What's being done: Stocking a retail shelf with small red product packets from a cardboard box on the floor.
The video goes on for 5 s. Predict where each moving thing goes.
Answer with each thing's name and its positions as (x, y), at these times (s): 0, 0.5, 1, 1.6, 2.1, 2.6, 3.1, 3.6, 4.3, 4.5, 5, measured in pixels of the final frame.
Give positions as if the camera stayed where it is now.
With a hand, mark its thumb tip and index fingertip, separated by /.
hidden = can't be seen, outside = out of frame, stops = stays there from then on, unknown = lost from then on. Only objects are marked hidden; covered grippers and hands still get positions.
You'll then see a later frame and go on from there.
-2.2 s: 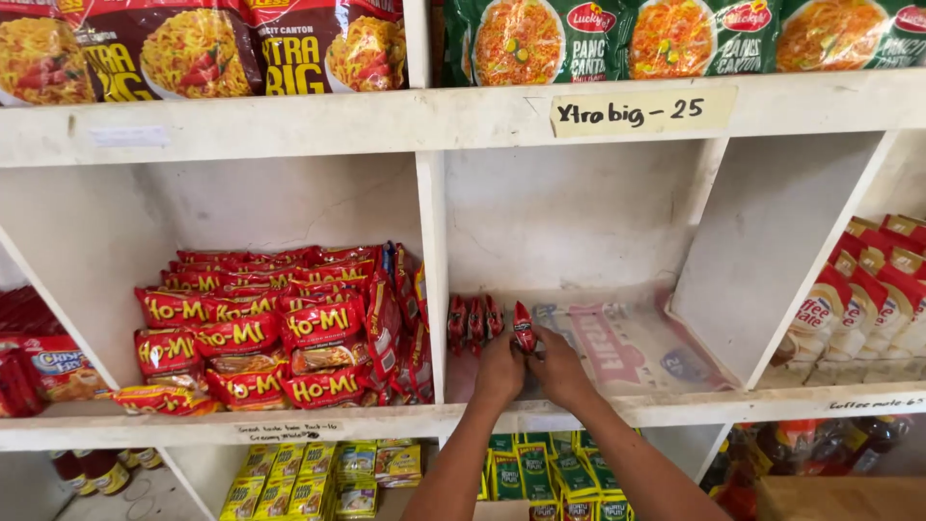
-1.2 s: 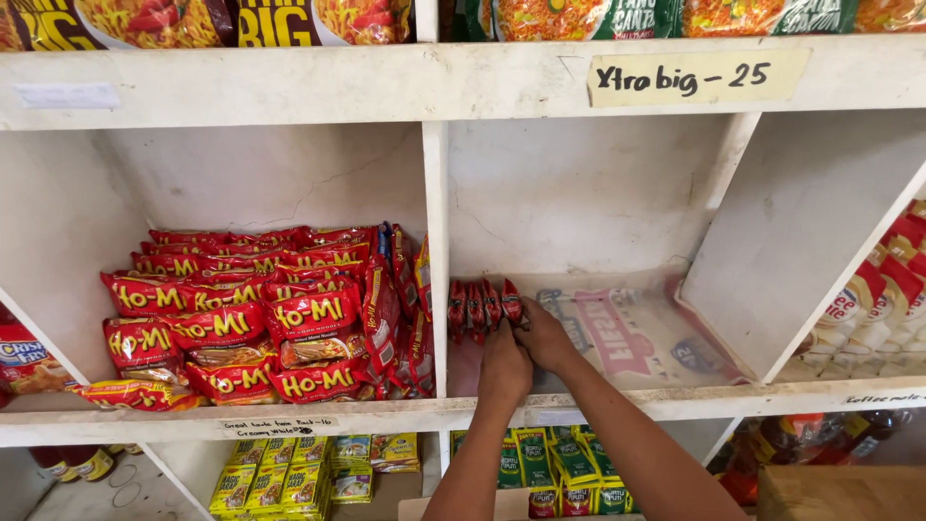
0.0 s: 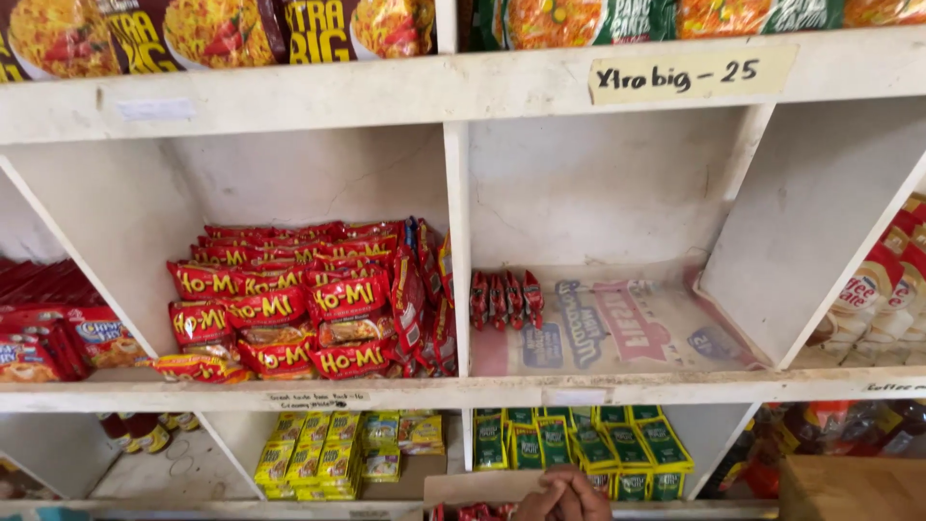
left hand: (559, 476)/(567, 484) outside outside outside/(463, 514) outside outside outside outside outside outside outside
right hand: (559, 479)/(549, 477) outside outside outside/(497, 503) outside outside outside outside outside outside outside

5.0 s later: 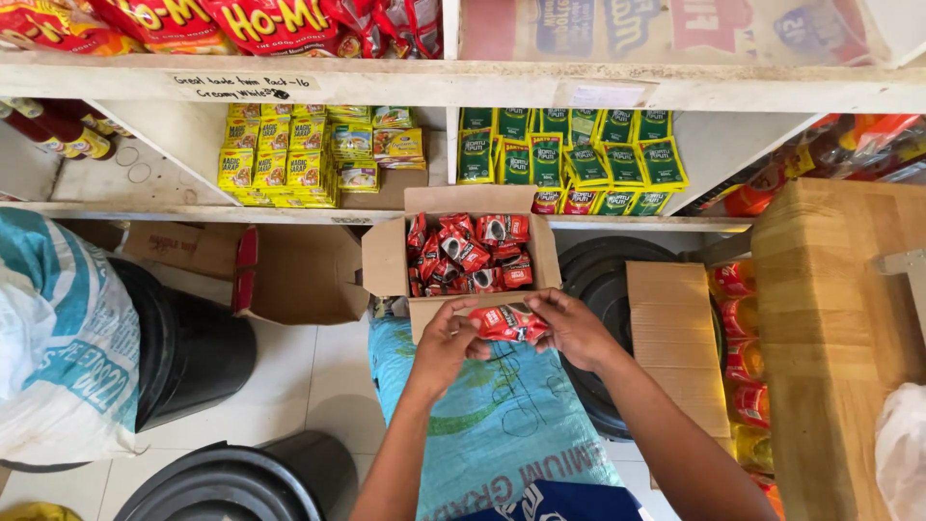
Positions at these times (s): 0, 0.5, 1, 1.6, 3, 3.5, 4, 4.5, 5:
small red coffee packet: (508, 323) (508, 316) (500, 308) (515, 332) (616, 79) outside outside outside outside
left hand: (476, 321)/(478, 305) (493, 330)/(489, 307) (473, 327)/(478, 314) (483, 306)/(496, 322) (609, 128)/(599, 83) (615, 19)/outside (599, 7)/outside stops
right hand: (535, 303)/(524, 302) (525, 330)/(525, 298) (568, 311)/(561, 275) (545, 315)/(543, 321) (617, 128)/(623, 77) (628, 13)/(622, 9) outside outside outside

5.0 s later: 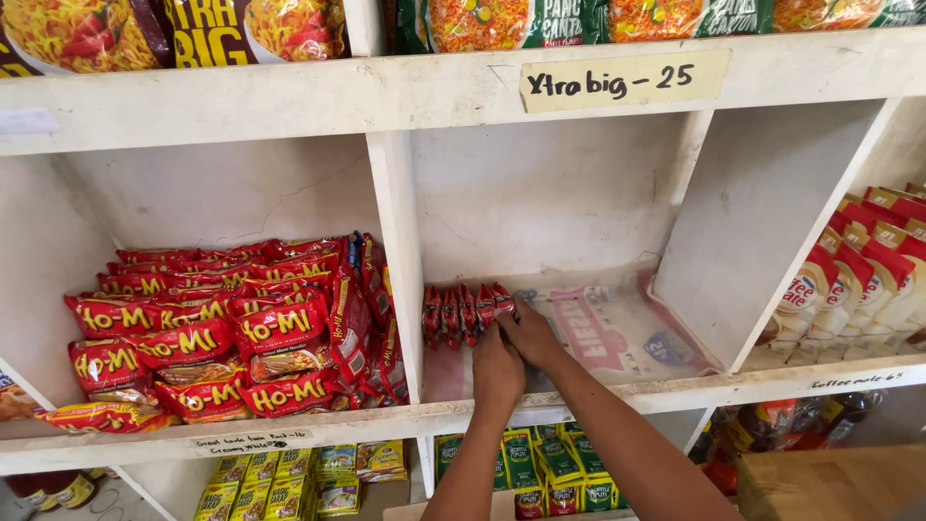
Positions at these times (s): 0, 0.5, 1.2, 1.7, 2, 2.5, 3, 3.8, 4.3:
left hand: (506, 340)/(507, 321) (508, 337)/(508, 336) (500, 403)/(511, 409) outside outside outside outside outside outside
right hand: (498, 311)/(519, 294) (511, 299)/(517, 290) (518, 370)/(514, 355) outside outside outside outside outside outside

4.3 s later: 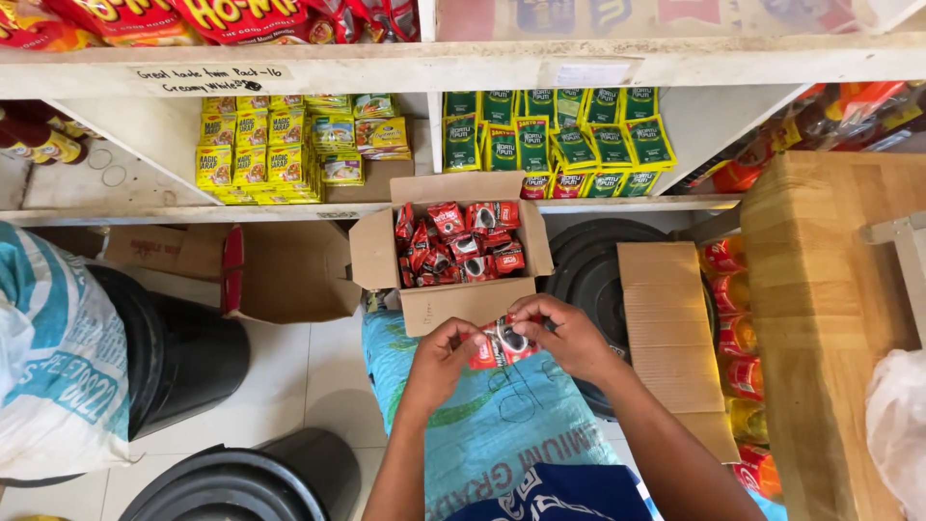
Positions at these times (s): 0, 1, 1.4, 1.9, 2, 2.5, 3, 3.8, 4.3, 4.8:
small red coffee packet: (501, 343) (474, 326) (488, 315) (492, 322) (487, 325) (486, 306) (490, 306) (526, 237) (635, 8) outside
left hand: (480, 338)/(479, 334) (443, 319)/(446, 325) (464, 327)/(450, 310) (475, 343)/(466, 332) (470, 339)/(468, 333) (463, 327)/(461, 324) (448, 307)/(456, 314) (528, 273)/(511, 243) (625, 67)/(614, 17) outside
right hand: (518, 330)/(521, 324) (537, 323)/(530, 312) (513, 320)/(512, 301) (519, 322)/(520, 309) (515, 327)/(516, 318) (532, 313)/(523, 308) (531, 309)/(531, 308) (544, 266)/(553, 252) (638, 62)/outside outside

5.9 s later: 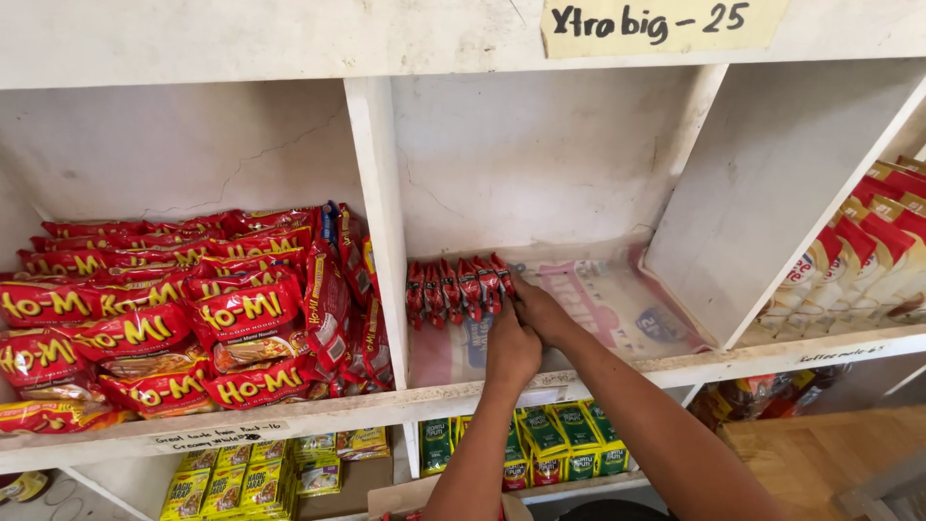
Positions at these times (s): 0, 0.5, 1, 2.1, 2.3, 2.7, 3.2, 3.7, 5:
small red coffee packet: (458, 507) (458, 507) (458, 507) (458, 507) (458, 507) (458, 507) (451, 516) outside outside
left hand: (524, 320)/(516, 292) (522, 320)/(520, 303) (520, 322)/(519, 307) (488, 516)/(493, 501) outside outside outside outside outside
right hand: (511, 292)/(499, 280) (519, 301)/(521, 263) (521, 302)/(529, 263) (531, 397)/(527, 373) (491, 506)/(483, 491) outside (463, 517)/(468, 480) outside outside

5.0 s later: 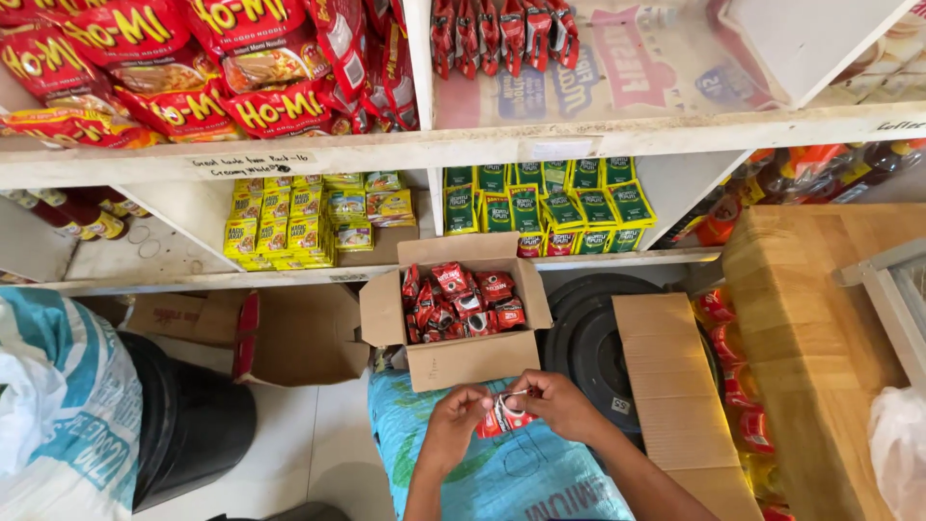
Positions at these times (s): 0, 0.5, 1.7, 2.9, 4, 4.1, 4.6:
left hand: (491, 405)/(492, 408) (492, 417)/(488, 420) (474, 415)/(471, 422) (491, 411)/(488, 406) (476, 407)/(471, 415) (473, 405)/(468, 414) (480, 390)/(470, 396)
right hand: (513, 406)/(517, 407) (521, 409)/(522, 412) (517, 415)/(521, 412) (530, 377)/(532, 353) (515, 405)/(520, 408) (514, 403)/(521, 406) (504, 400)/(498, 391)

